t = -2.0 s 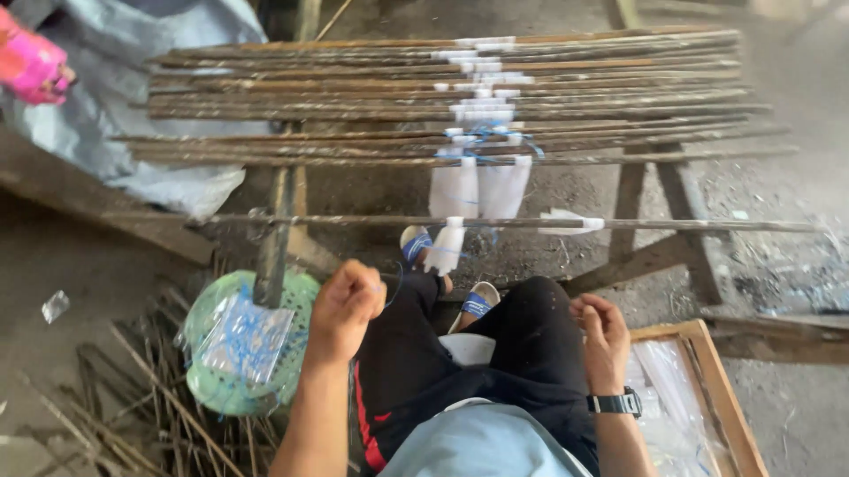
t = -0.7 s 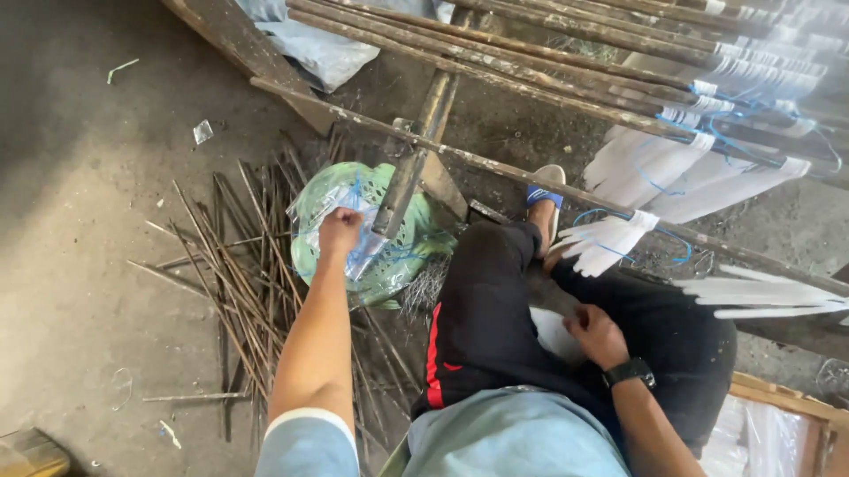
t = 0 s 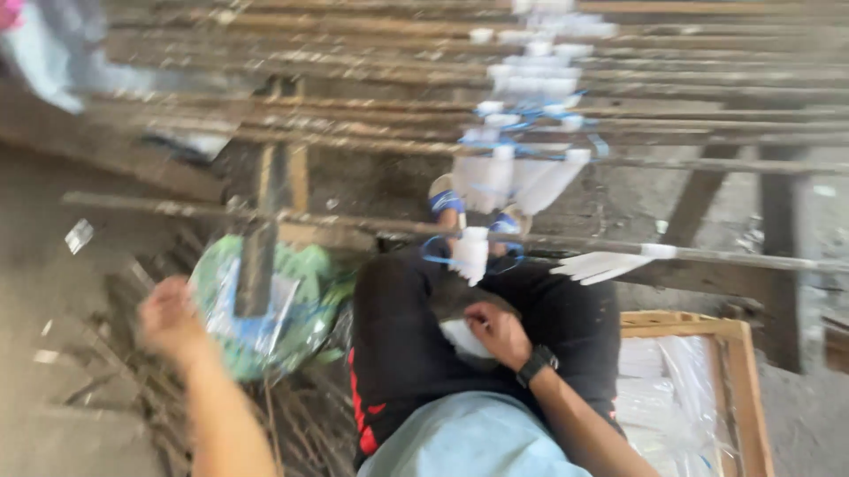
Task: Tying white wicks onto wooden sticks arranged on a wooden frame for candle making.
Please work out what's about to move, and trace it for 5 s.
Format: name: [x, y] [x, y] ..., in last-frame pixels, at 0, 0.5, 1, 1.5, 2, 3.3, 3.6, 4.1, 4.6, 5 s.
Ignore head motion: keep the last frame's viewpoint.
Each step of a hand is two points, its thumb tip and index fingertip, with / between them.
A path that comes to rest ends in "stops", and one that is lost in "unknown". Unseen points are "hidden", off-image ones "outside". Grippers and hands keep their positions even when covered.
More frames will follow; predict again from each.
wooden stick with two tied candle bundles: [504, 152] [504, 152] [512, 184] [514, 165] stops
wooden stick with a row of loose white candles: [504, 95] [504, 95] [504, 95] [504, 95] [504, 86] outside [562, 271] [585, 280] [491, 240] [497, 246]
left hand: [169, 300]/[168, 290] [404, 175]/[401, 150] [409, 157]/[398, 140] [406, 154]/[392, 136] [425, 97]/[413, 82] unknown
right hand: [471, 321]/[466, 313] [693, 208]/[687, 189] [691, 194]/[712, 171] [700, 195]/[748, 153] [691, 184]/[722, 151] [755, 220]/[736, 209] [579, 265]/[581, 212] [640, 283]/[622, 261] [710, 285]/[705, 270] [719, 235]/[710, 231]

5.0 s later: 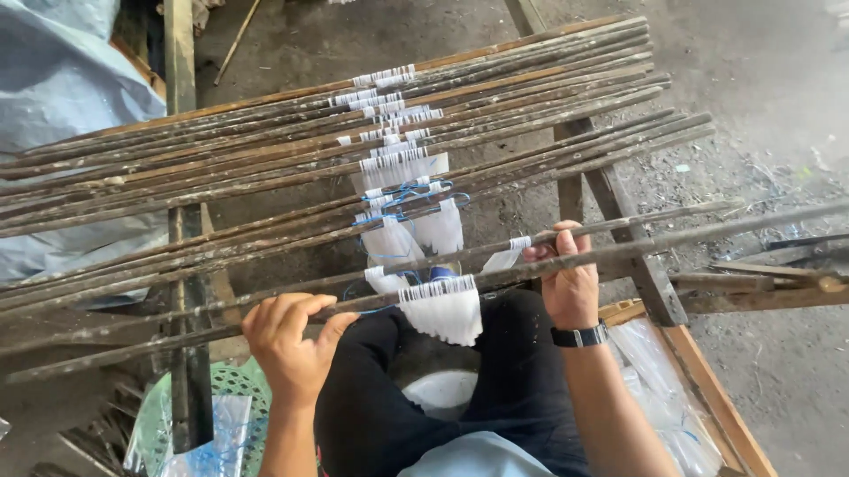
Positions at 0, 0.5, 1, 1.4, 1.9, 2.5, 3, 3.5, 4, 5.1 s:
small bunch of white candles: hidden hidden hidden [467, 284] [490, 323] [494, 329] [492, 318] [482, 295] [503, 286] [490, 289]
right hand: [564, 232]/[558, 231] [523, 259]/[524, 238] [534, 256]/[534, 240] [476, 293]/[483, 280] [497, 289]/[497, 293] [479, 289]/[476, 285] [477, 309]/[477, 286] [469, 286]/[478, 291] [494, 284]/[512, 278] [516, 276]/[518, 277]

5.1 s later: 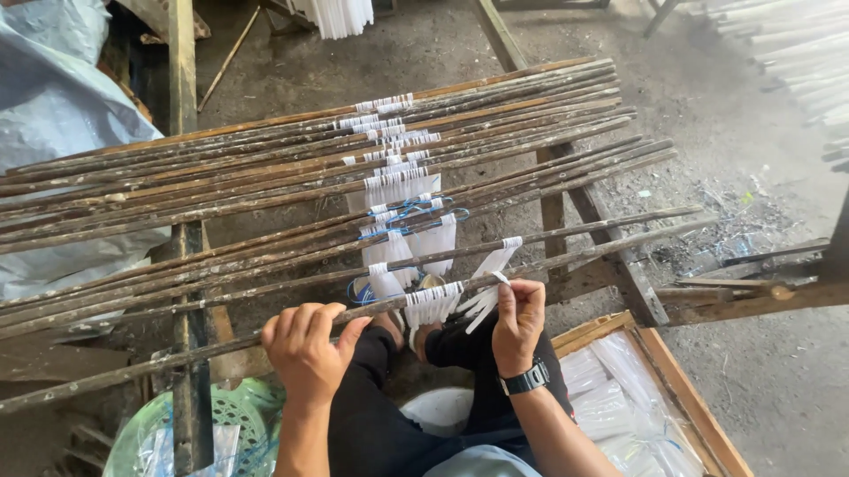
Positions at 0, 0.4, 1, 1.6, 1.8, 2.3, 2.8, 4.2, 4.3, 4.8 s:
wooden stick with a tied bundle of white candles: [391, 265] [391, 265] [391, 265] [402, 264] [412, 263] [407, 255] [403, 265] [416, 266] [415, 263] [412, 236]
wooden stick with a row of loose white candles: [417, 297] [398, 292] [431, 293] stops
small bunch of white candles: [483, 302] [573, 277] [822, 261] [760, 327] [671, 343] [719, 290] [754, 281] [724, 270] [735, 263] [679, 217]
left hand: [369, 317]/[341, 312] [340, 318]/[312, 312] [309, 330]/[290, 320] [392, 280]/[381, 266] [400, 277]/[399, 260] [370, 269]/[363, 260] [359, 279]/[359, 264] [362, 279]/[362, 267] [363, 279]/[363, 266] [349, 268]/[344, 251]
right hand: [507, 288]/[509, 290] [613, 244]/[617, 252] outside outside [735, 278]/[731, 283] [791, 218]/[792, 225] [831, 208]/[830, 212] outside/[794, 189] outside/[806, 184] [820, 151]/[732, 118]

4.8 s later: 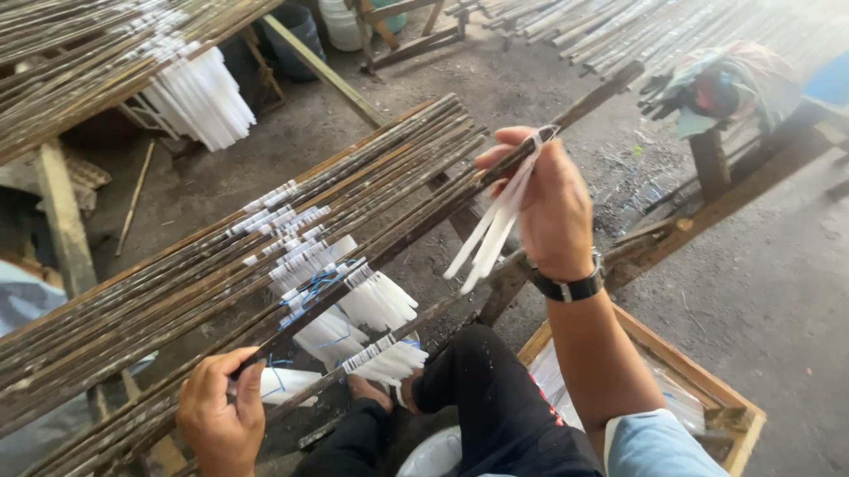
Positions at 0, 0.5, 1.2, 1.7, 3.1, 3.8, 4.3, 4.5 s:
wooden stick with a tied bundle of white candles: [318, 311] [321, 301] [326, 306] [325, 308] [326, 312] [341, 310] [338, 317] [339, 317]
small bunch of white candles: [496, 223] [490, 196] [487, 214] [497, 214] [493, 229] [402, 288] [401, 305] [413, 303]
left hand: [258, 367]/[252, 352] [272, 349]/[262, 341] [284, 348]/[273, 341] [288, 346]/[275, 341] [285, 348]/[274, 341] [290, 350]/[280, 344] stops
right hand: [557, 143]/[497, 137] [513, 147]/[519, 136] [518, 158]/[515, 161] [526, 165]/[519, 171] [512, 188]/[504, 196] [408, 270]/[420, 285] [394, 303]/[387, 302] [393, 295]/[387, 294]

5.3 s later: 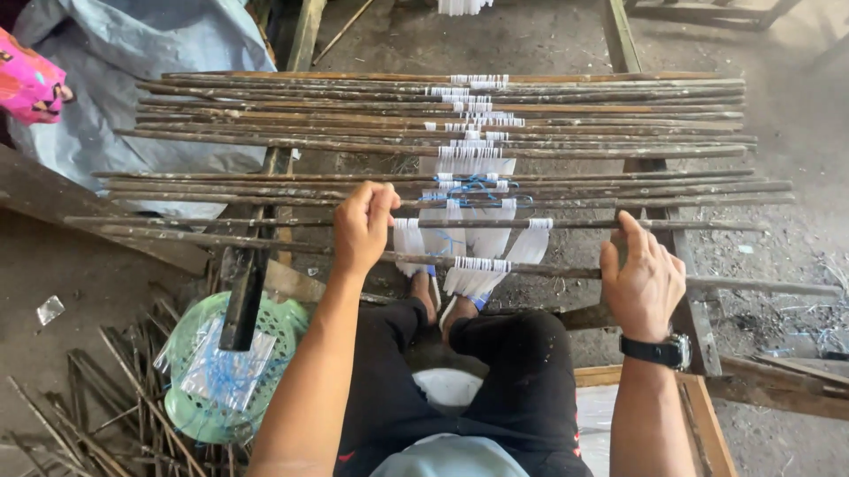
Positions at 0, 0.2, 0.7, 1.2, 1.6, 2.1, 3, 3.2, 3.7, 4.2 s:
wooden stick with a row of loose white candles: [464, 262] [464, 262] [464, 262] [466, 279] [459, 288] stops
small bunch of white candles: hidden hidden hidden hidden hidden [514, 303] [519, 329] [515, 321] [506, 313] [544, 306]
left hand: [388, 187]/[394, 205] [376, 187]/[387, 203] [375, 202]/[373, 206] [398, 312]/[386, 287] [387, 307]/[379, 281] stops
right hand: [606, 245]/[622, 217] [608, 250]/[622, 227] [610, 254]/[622, 234] [614, 264]/[627, 241] [561, 342]/[561, 333] [506, 305]/[514, 303] [512, 335]/[509, 312] [508, 330]/[510, 313] [514, 310]/[514, 306] [542, 307]/[544, 301]

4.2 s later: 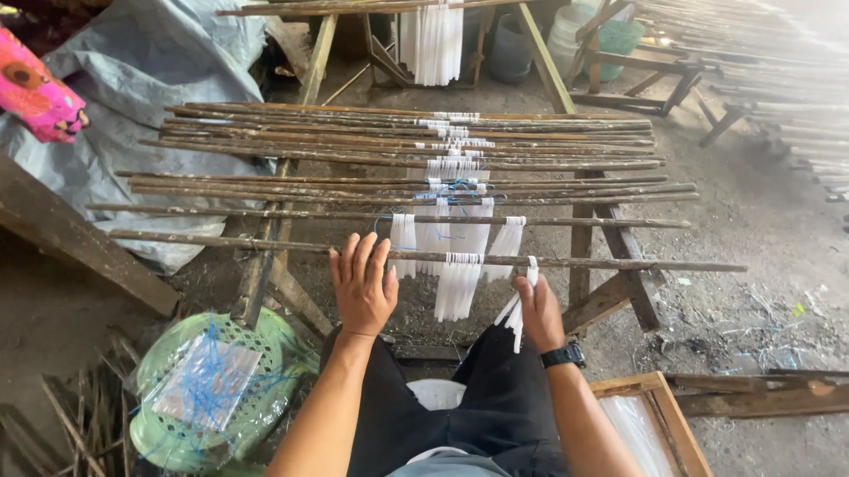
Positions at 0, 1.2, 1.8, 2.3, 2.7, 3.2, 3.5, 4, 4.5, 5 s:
small bunch of white candles: [520, 305] [503, 321] [512, 290] stops
piece of blue string: hidden hidden hidden hidden [199, 403] [158, 390] [229, 323] [471, 367] [474, 370] [393, 382]
left hand: [393, 267]/[387, 242] [388, 270]/[383, 242] [390, 271]/[383, 246] [256, 379]/[264, 386] [209, 406]/[195, 407] [141, 383]/[150, 379] [219, 330]/[219, 333] [460, 375]/[454, 381] [468, 370]/[463, 373] [361, 326]/[366, 335]
right hand: [521, 279]/[521, 279] [482, 263]/[482, 259] [445, 254]/[447, 250] [458, 248]/[449, 251] [460, 248]/[454, 251] [453, 251]/[446, 246] [455, 327]/[439, 328] [494, 357]/[477, 353] [490, 360]/[473, 362] [435, 398]/[423, 406]

